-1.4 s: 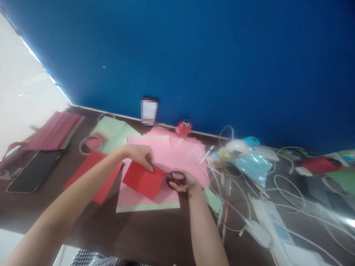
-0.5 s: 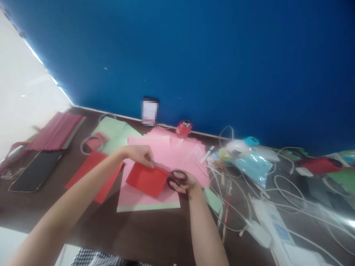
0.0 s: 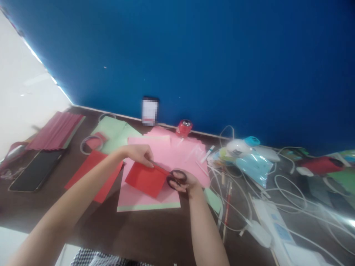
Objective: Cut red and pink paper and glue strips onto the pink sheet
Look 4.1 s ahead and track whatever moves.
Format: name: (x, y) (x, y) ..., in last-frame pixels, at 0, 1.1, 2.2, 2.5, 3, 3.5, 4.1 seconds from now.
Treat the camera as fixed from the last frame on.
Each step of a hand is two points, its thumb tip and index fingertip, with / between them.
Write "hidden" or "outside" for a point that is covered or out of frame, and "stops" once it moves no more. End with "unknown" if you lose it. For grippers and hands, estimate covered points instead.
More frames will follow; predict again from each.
left hand: (153, 167)/(148, 169) (153, 169)/(149, 171) (153, 163)/(149, 166) (154, 164)/(152, 166) (154, 165)/(151, 168) (154, 164)/(151, 167) (155, 164)/(157, 165)

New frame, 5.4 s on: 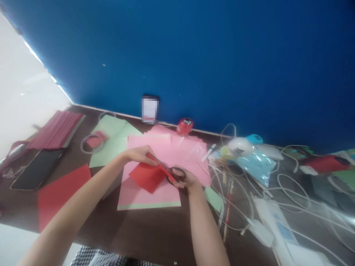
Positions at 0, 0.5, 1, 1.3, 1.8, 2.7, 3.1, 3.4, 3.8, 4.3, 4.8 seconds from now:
left hand: (158, 165)/(158, 167) (160, 165)/(162, 166) (157, 162)/(160, 164) (158, 161)/(162, 164) (156, 160)/(157, 164) (156, 160)/(159, 162) (158, 161)/(163, 163) (158, 161)/(163, 161) (158, 161)/(164, 162) (159, 161)/(162, 164) (156, 155)/(156, 161)

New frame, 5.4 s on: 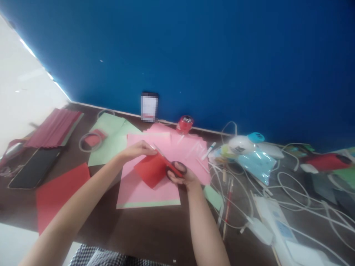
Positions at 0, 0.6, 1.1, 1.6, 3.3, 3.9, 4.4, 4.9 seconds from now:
black-handled scissors: (172, 166) (173, 166) (173, 167) (173, 167) (187, 160) stops
small folded red paper: (152, 170) (153, 171) (153, 171) (154, 172) (139, 151) (127, 114) (110, 121) (146, 152)
large red paper sheet: (63, 193) (63, 193) (63, 193) (63, 193) (63, 193) (63, 193) (90, 162) (98, 146)
thin red paper strip: (172, 168) (173, 168) (174, 168) (175, 168) hidden (155, 144) stops
left hand: (157, 153)/(153, 161) (158, 153)/(150, 161) (159, 154)/(149, 160) (160, 155)/(148, 161) (138, 140)/(140, 138) (115, 113)/(116, 112) (99, 112)/(93, 113) (139, 142)/(140, 140)
right hand: (175, 162)/(173, 176) (176, 161)/(173, 175) (176, 162)/(173, 177) (176, 160)/(172, 176) (155, 157)/(153, 154) (118, 173)/(123, 166) (108, 159)/(110, 155) (161, 150)/(162, 151)

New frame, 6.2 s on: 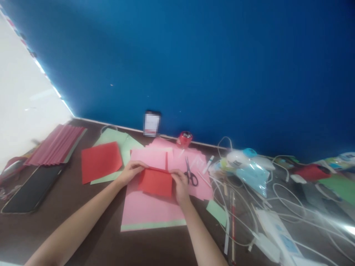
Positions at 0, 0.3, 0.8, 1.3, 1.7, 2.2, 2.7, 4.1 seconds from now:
small folded red paper: (157, 183) (156, 182) (153, 186) (155, 180) (151, 181) (151, 191) (149, 198) (145, 178)
left hand: (144, 168)/(147, 168) (148, 169)/(149, 169) (152, 172)/(154, 173) (143, 158)/(148, 158) (147, 164)/(147, 168) (159, 178)/(156, 175) (156, 185)/(153, 187) (152, 191)/(154, 172)
right hand: (172, 174)/(169, 173) (172, 173)/(170, 173) (163, 175)/(163, 175) (170, 174)/(169, 174) (167, 176)/(165, 176) (165, 181)/(163, 183) (163, 184)/(160, 187) (185, 173)/(186, 176)

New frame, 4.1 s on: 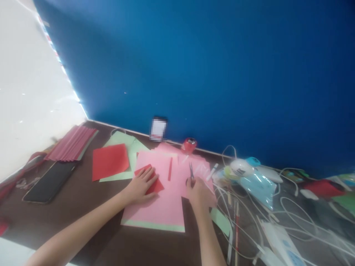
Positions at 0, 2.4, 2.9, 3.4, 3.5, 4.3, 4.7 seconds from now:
black-handled scissors: (192, 177) (164, 191) (162, 188) stops
small folded red paper: (150, 180) (140, 168) stops
left hand: (156, 194)/(159, 175) (143, 175)/(147, 173) (143, 174)/(147, 171) (143, 173)/(146, 170) (143, 173)/(147, 170) (144, 178)/(151, 175) (145, 180)/(152, 179)
right hand: (189, 179)/(190, 182) (172, 186)/(161, 200) (172, 183)/(160, 198) (172, 182)/(160, 195) (170, 181)/(159, 194) (168, 182)/(156, 192) (168, 182)/(158, 194)

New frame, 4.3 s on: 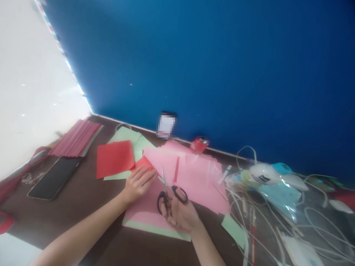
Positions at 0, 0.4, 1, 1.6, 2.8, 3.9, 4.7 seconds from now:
black-handled scissors: (168, 191) (168, 192) (168, 191) (168, 191) (171, 192) (162, 196) (160, 195)
small folded red paper: (144, 166) (145, 168) (145, 169) (146, 168) (149, 171) (143, 169) (143, 168)
left hand: (150, 179)/(158, 176) (152, 182)/(159, 181) (153, 183)/(160, 182) (153, 185)/(159, 180) (149, 170)/(150, 165) (147, 168)/(146, 162) (148, 170)/(148, 164)
right hand: (176, 185)/(164, 195) (176, 186)/(165, 198) (176, 186)/(165, 197) (175, 185)/(164, 194) (178, 190)/(166, 199) (168, 195)/(158, 206) (164, 197)/(158, 205)

